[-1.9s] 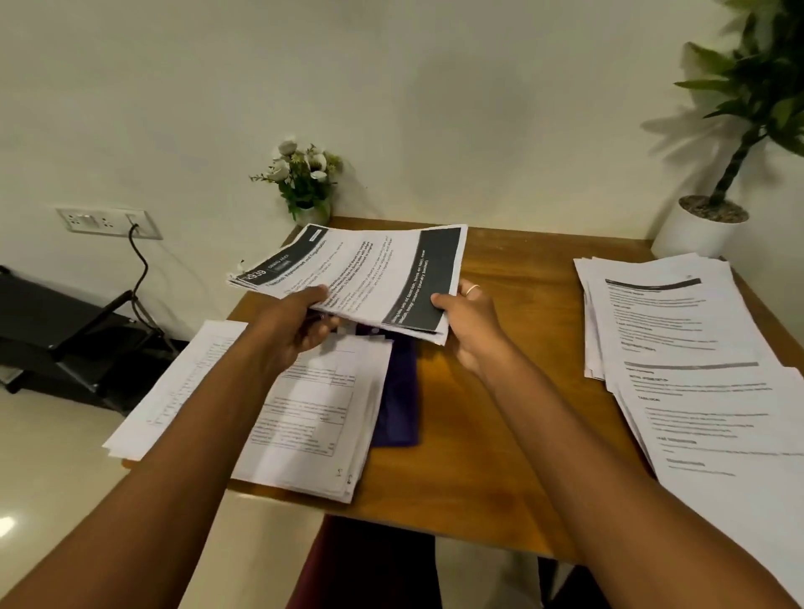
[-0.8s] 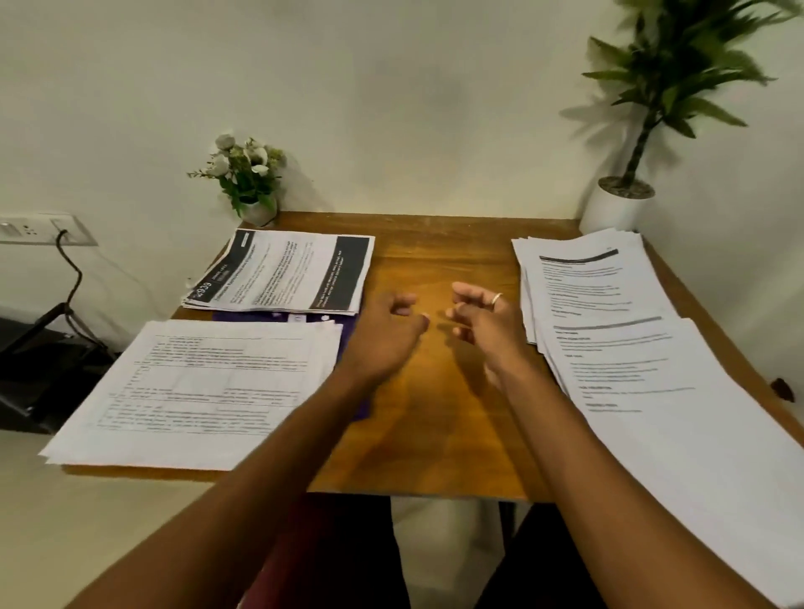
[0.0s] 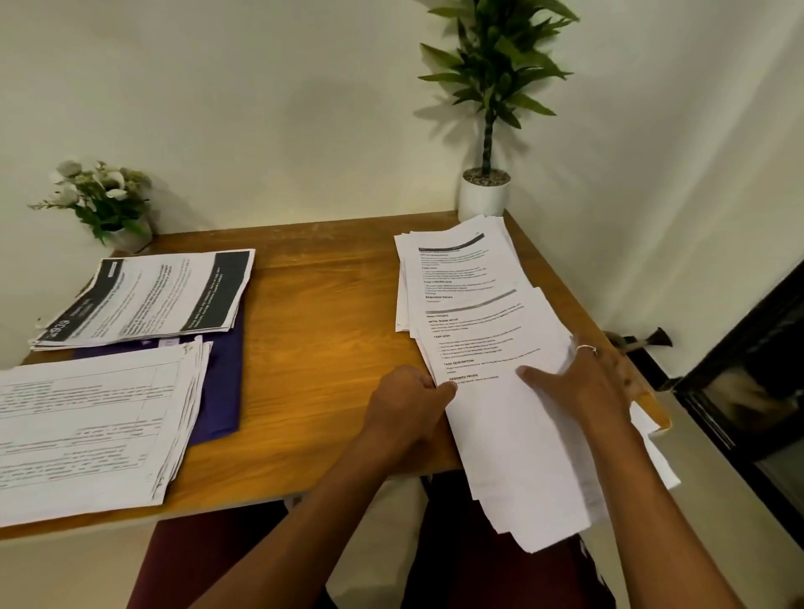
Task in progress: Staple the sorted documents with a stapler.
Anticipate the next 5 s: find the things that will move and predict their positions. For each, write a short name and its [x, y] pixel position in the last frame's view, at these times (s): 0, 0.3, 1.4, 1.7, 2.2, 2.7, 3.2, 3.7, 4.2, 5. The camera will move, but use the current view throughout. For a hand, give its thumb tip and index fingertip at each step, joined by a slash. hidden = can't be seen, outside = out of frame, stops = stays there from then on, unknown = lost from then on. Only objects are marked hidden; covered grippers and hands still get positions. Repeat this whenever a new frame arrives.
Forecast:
stack of printed sheets with dark header bar: [455, 261] [455, 261] [454, 268] [449, 267] [454, 228] [423, 146] [375, 256] [332, 356] [328, 366] [323, 401]
loose stack of printed sheets with gray header bar: [521, 408] [525, 406] [485, 401] [460, 377] [449, 376] [462, 357] [423, 372] stops
left hand: [451, 383]/[436, 410] [462, 389]/[454, 405] [437, 386]/[440, 380] [418, 381]/[425, 371] [422, 389]/[427, 373] [439, 369]/[440, 360] [307, 333]/[324, 321] [280, 348]/[277, 334] [274, 360]/[271, 351] [258, 351]/[230, 324]
right hand: [518, 370]/[578, 340] [533, 369]/[571, 362] [495, 280]/[511, 279] [477, 284]/[494, 281] [498, 244]/[501, 238] [473, 164]/[475, 162] [430, 273]/[429, 266] [374, 340]/[379, 323] [360, 339]/[379, 344] [427, 310]/[422, 309]

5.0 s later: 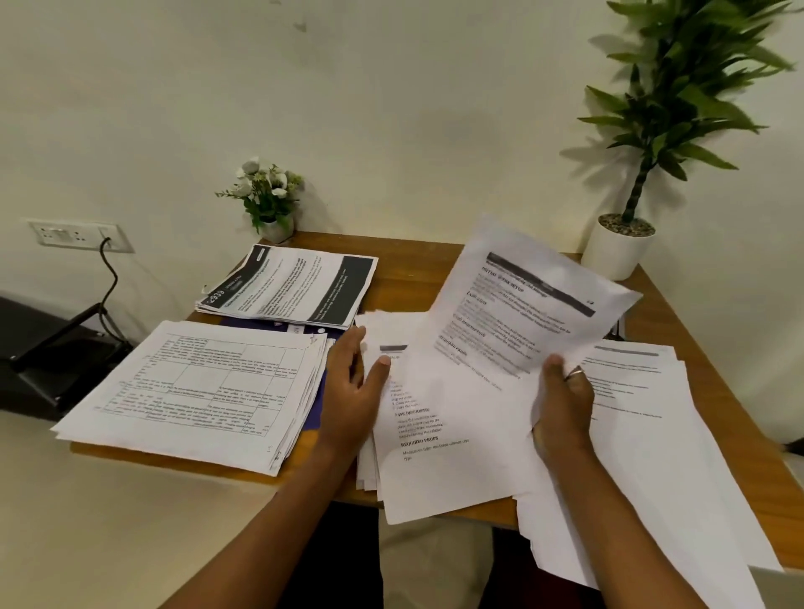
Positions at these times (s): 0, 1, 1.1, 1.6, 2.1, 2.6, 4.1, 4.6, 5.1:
stack of printed sheets with dark header bar: [427, 421] [422, 435] [422, 436] [420, 444] [417, 450] [418, 463] [415, 442] stops
single printed sheet: hidden hidden hidden hidden [503, 327] [507, 267] hidden hidden hidden
left hand: [385, 358]/[361, 327] [367, 391]/[378, 402] [370, 388]/[378, 398] [368, 388]/[368, 391] [366, 383]/[364, 374] [363, 384]/[363, 375] [357, 384]/[360, 377] [356, 384]/[357, 375] [355, 382]/[356, 371]
right hand: [551, 356]/[544, 353] [478, 380]/[493, 361] [475, 382]/[492, 358] [471, 353]/[482, 334] [556, 276]/[552, 276] [604, 212]/[598, 208] [466, 356]/[488, 329] [455, 363]/[468, 344] [592, 227]/[596, 223]

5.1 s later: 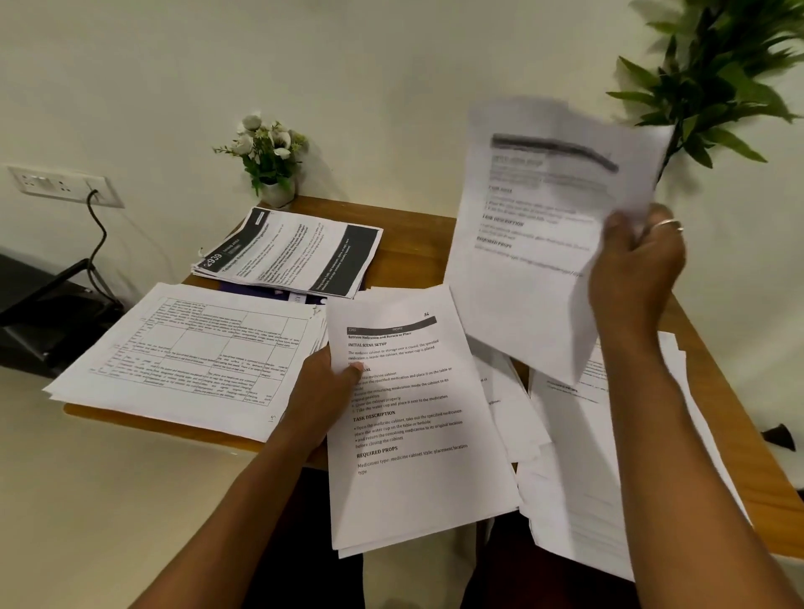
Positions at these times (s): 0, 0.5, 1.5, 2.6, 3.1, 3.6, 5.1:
stack of printed sheets with dark header bar: [415, 417] [423, 435] [421, 415] stops
single printed sheet: [543, 232] [423, 365] hidden hidden hidden hidden hidden
left hand: [360, 357]/[360, 346] [347, 343]/[362, 359] [355, 359]/[374, 364] [350, 365]/[371, 366] [351, 364]/[372, 365] [349, 362]/[372, 364] [353, 358]/[349, 343]
right hand: [622, 213]/[624, 209] [473, 313]/[472, 305] [459, 335]/[486, 313] [490, 337]/[491, 323] [478, 336]/[490, 319] [475, 330]/[475, 320] [468, 326]/[490, 299]

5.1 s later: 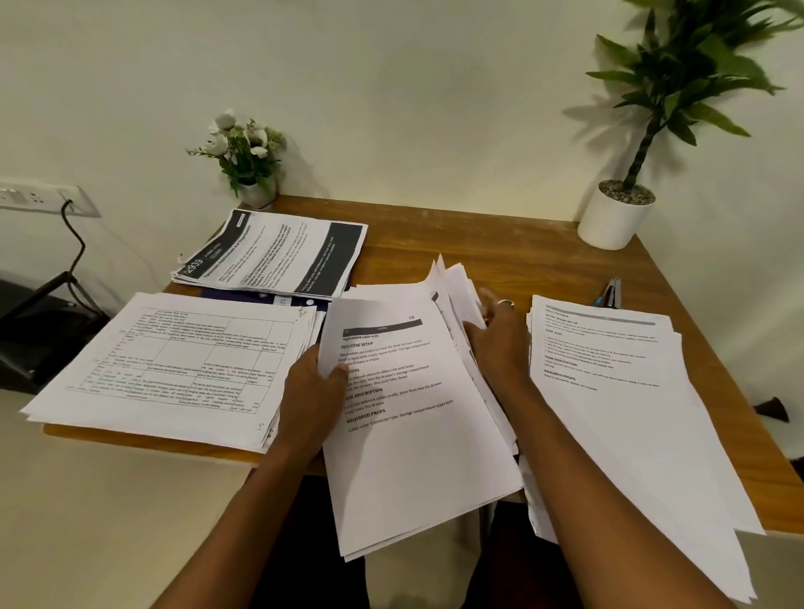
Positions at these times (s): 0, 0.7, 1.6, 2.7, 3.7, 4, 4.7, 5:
stack of printed sheets with dark header bar: [415, 412] [415, 413] [418, 411] [407, 390] [418, 411] [425, 406] stops
left hand: [342, 359]/[337, 344] [344, 358]/[337, 344] [345, 358]/[338, 344] [324, 357]/[322, 343] [347, 354]/[348, 348] [349, 356]/[336, 334] [353, 357]/[318, 317] [354, 356]/[320, 316]
right hand: [458, 319]/[479, 291] [475, 309]/[478, 300] [583, 183]/[580, 185] [454, 327]/[452, 335] [456, 326]/[471, 324] [471, 288]/[462, 308] [446, 298]/[446, 312] [445, 292]/[444, 304]

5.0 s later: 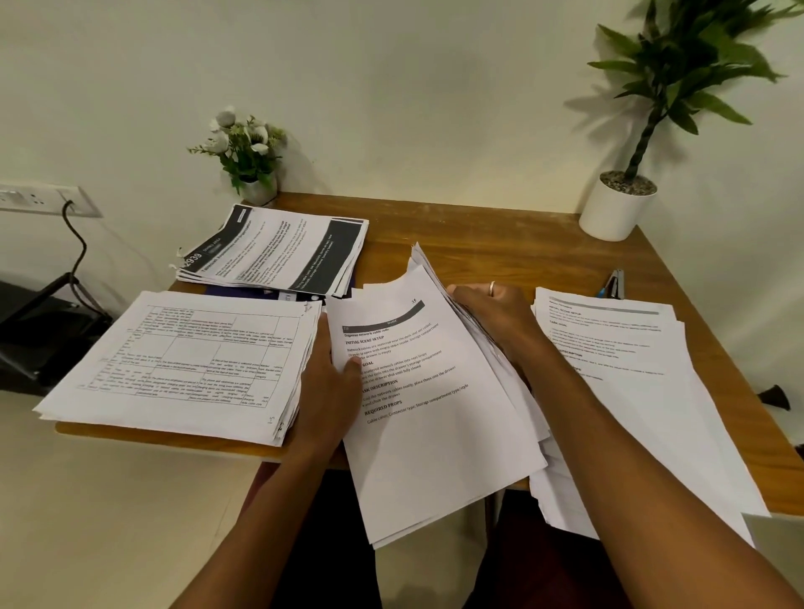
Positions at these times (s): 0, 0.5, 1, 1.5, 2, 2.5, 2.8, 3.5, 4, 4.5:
single printed sheet: hidden hidden [465, 263] [493, 293] [492, 294] [489, 287] [490, 283] [538, 179] hidden hidden
left hand: [362, 350]/[327, 311] [362, 350]/[328, 311] [354, 348]/[332, 318] [359, 350]/[332, 319] [356, 352]/[343, 327] [357, 372]/[369, 374] [359, 376]/[369, 379] [368, 374]/[370, 380] [359, 374]/[354, 368] [355, 362]/[368, 360]
right hand: [451, 285]/[450, 297] [473, 283]/[465, 280] [474, 286]/[479, 268] [527, 272]/[532, 260] [506, 287]/[515, 272] [504, 313]/[511, 309] [503, 312]/[515, 314] [592, 184]/[602, 188] [467, 299]/[473, 308] [478, 294]/[482, 292]

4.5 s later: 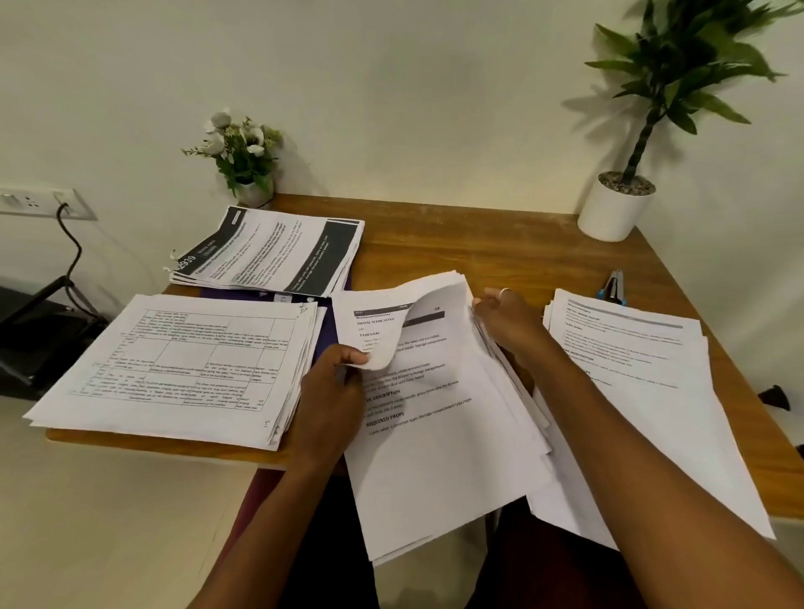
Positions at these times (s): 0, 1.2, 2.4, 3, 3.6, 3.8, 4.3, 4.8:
single printed sheet: hidden hidden [471, 266] [474, 266] [479, 276] [477, 273] [481, 291] [481, 291]
left hand: [352, 365]/[364, 363] [353, 358]/[340, 336] [352, 358]/[346, 339] [352, 366]/[363, 359] [360, 384]/[366, 387] [354, 368]/[366, 365] [356, 356]/[330, 334] [362, 353]/[312, 313]
right hand: [476, 296]/[480, 293] [469, 310]/[472, 287] [506, 301]/[500, 298] [509, 301]/[502, 294] [507, 313]/[503, 301] [508, 312]/[504, 302] [484, 301]/[482, 294] [469, 311]/[460, 307]

